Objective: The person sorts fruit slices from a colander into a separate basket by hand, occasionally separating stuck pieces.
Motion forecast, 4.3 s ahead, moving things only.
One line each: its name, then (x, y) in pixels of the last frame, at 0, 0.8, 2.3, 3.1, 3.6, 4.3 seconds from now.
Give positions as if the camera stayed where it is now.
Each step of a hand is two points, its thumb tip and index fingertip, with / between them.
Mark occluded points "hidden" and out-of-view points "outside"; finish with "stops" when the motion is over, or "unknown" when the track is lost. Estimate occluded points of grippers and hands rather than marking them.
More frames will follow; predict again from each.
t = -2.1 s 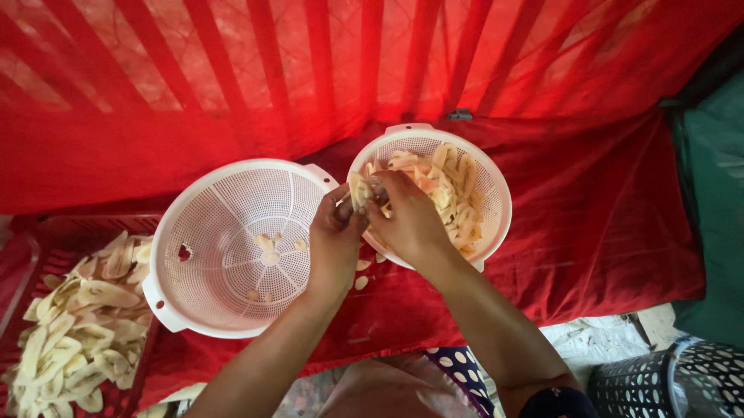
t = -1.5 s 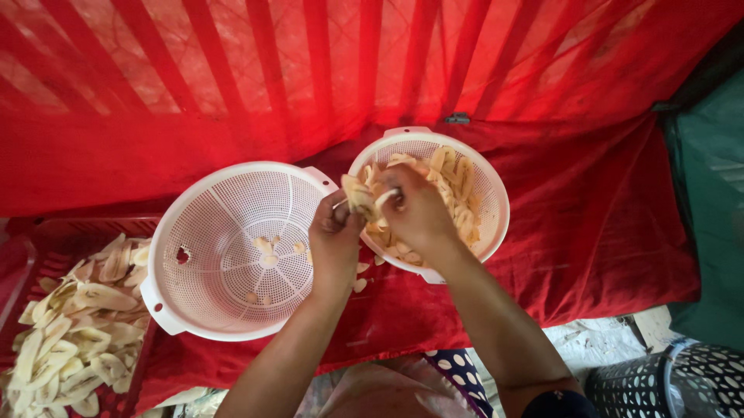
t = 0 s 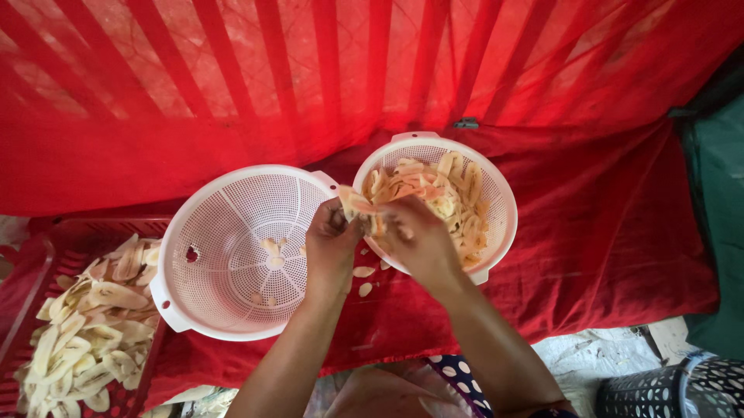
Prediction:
large white plastic colander: (250, 252) (250, 252) (250, 252) (256, 269) (255, 265) (266, 260)
small bunch of banana slices: (358, 207) (383, 212) hidden hidden hidden hidden
left hand: (361, 215)/(356, 201) (380, 218)/(387, 210) (358, 194)/(366, 180) (310, 274)/(321, 255) (258, 301)/(249, 276) (306, 322)/(320, 301)
right hand: (385, 225)/(378, 206) (402, 224)/(398, 202) (360, 284)/(358, 269) (337, 331)/(326, 318) (335, 345)/(315, 327) (372, 313)/(354, 297)

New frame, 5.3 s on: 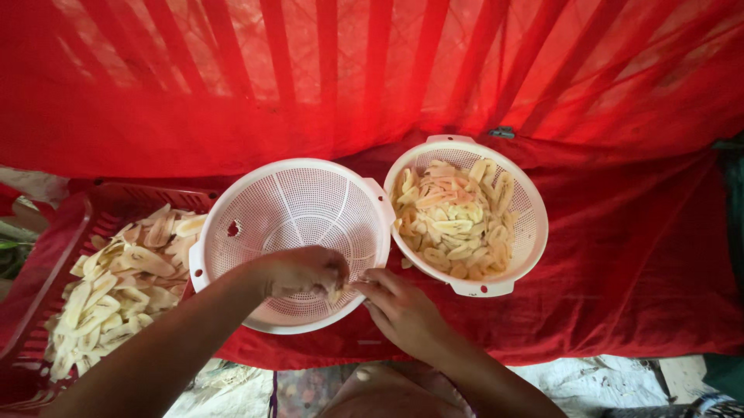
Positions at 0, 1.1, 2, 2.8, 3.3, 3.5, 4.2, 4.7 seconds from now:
large white plastic colander: (293, 245) (233, 235) outside hidden hidden hidden hidden hidden
red rectangular plastic basket: (119, 287) (119, 287) (154, 269) (254, 252) (263, 252) (252, 261) (259, 251) (264, 248)
large handful of banana slices: hidden hidden hidden hidden hidden (251, 251) (259, 244) (234, 225)
left hand: (339, 288)/(347, 285) (185, 191)/(158, 133) (149, 269)/(125, 211) (47, 343)/(9, 300) (182, 294)/(180, 249) (270, 264)/(260, 218) (291, 262)/(284, 223) (236, 222)/(239, 212)
right hand: (368, 308)/(356, 286) (351, 308)/(332, 290) (194, 262)/(189, 259) (325, 269)/(300, 258) (330, 276)/(310, 266) (321, 286)/(301, 277) (331, 282)/(308, 270) (331, 282)/(308, 269)

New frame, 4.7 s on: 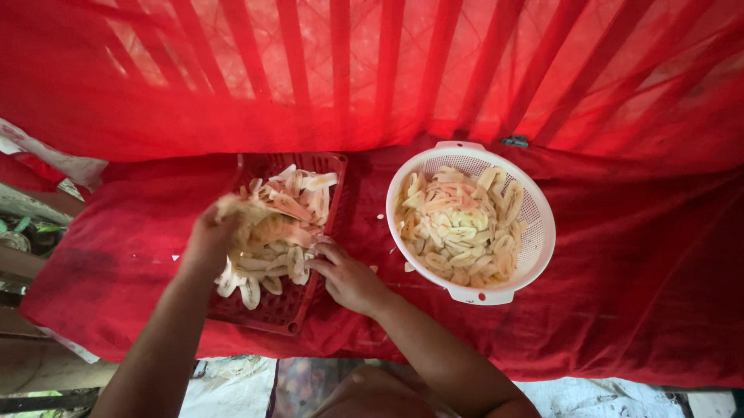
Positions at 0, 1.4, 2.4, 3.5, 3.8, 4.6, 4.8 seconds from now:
red rectangular plastic basket: (265, 240) (249, 243) stops
large handful of banana slices: (242, 218) (355, 172) (398, 166) (403, 177) stops
left hand: (243, 215)/(248, 206) (344, 163)/(353, 146) (393, 157)/(399, 143) (400, 168)/(404, 145) (398, 166)/(403, 143) stops
right hand: (329, 278)/(308, 264) (458, 143)/(459, 154) (463, 137)/(457, 133) (462, 143)/(457, 141) (416, 178)/(426, 170) (467, 149)/(463, 151) (454, 152)/(463, 149)

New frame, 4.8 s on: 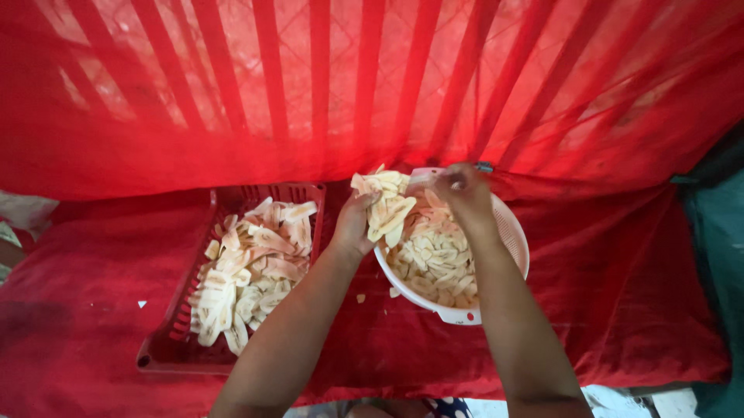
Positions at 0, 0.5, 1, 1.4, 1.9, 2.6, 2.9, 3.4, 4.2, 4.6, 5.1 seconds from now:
left hand: (378, 193)/(386, 173) (378, 194)/(382, 175) (370, 192)/(380, 176) (369, 191)/(372, 170) (387, 202)/(388, 171) (398, 208)/(402, 175) (386, 197)/(394, 174) (380, 189)/(401, 185) (374, 186)/(398, 178) (375, 185)/(402, 178) (387, 205)/(398, 176)
right hand: (434, 179)/(442, 176) (451, 171)/(454, 165) (398, 224)/(397, 198) (423, 205)/(413, 197) (413, 193)/(413, 177) (431, 181)/(430, 171) (433, 182)/(430, 173) (396, 201)/(403, 185) (396, 209)/(389, 193) (408, 191)/(402, 180) (421, 186)/(420, 177)

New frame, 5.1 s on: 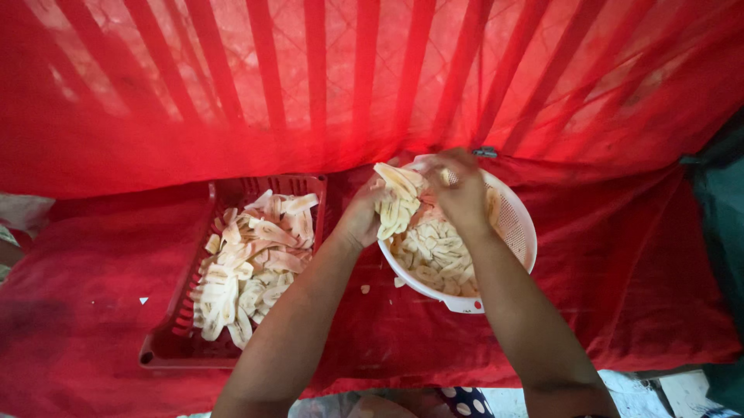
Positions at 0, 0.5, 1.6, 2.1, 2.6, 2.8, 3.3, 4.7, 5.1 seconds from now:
left hand: (389, 192)/(400, 161) (395, 201)/(400, 163) (388, 177)/(404, 160) (384, 175)/(399, 160) (400, 195)/(402, 158) (400, 198)/(400, 158) (387, 190)/(392, 163) (369, 177)/(384, 162) (371, 176)/(386, 161)
right hand: (424, 171)/(423, 161) (399, 196)/(407, 173) (393, 193)/(401, 175) (403, 183)/(407, 178) (417, 175)/(418, 164) (408, 184)/(413, 177) (434, 173)/(437, 161) (410, 216)/(392, 192) (410, 209)/(399, 185)

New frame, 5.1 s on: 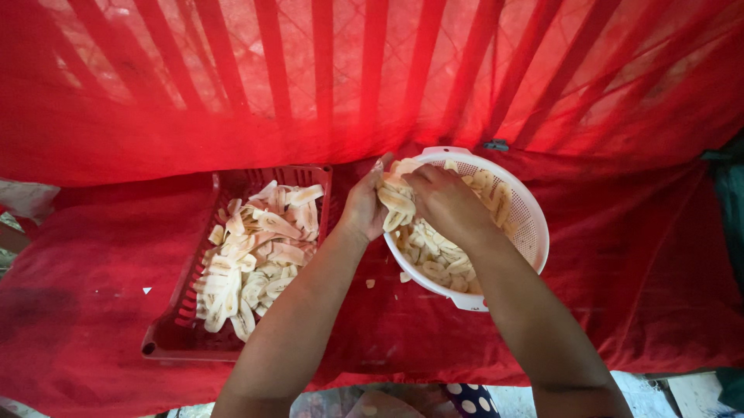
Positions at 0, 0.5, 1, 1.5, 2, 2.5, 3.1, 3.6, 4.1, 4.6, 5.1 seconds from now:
left hand: (378, 168)/(394, 153) (372, 163)/(393, 156) (369, 161)/(392, 154) (374, 163)/(395, 155) (373, 164)/(390, 156) (384, 168)/(393, 150) (411, 190)/(410, 157) (413, 179)/(411, 158) (408, 183)/(405, 155) (385, 169)/(390, 152) (363, 165)/(384, 155)
right hand: (419, 203)/(408, 179) (425, 192)/(416, 175) (414, 211)/(398, 195) (429, 171)/(422, 155) (406, 219)/(389, 204) (459, 153)/(458, 135) (420, 178)/(417, 169) (424, 177)/(423, 165) (434, 174)/(434, 166) (453, 159)/(454, 146) (447, 165)/(458, 141)

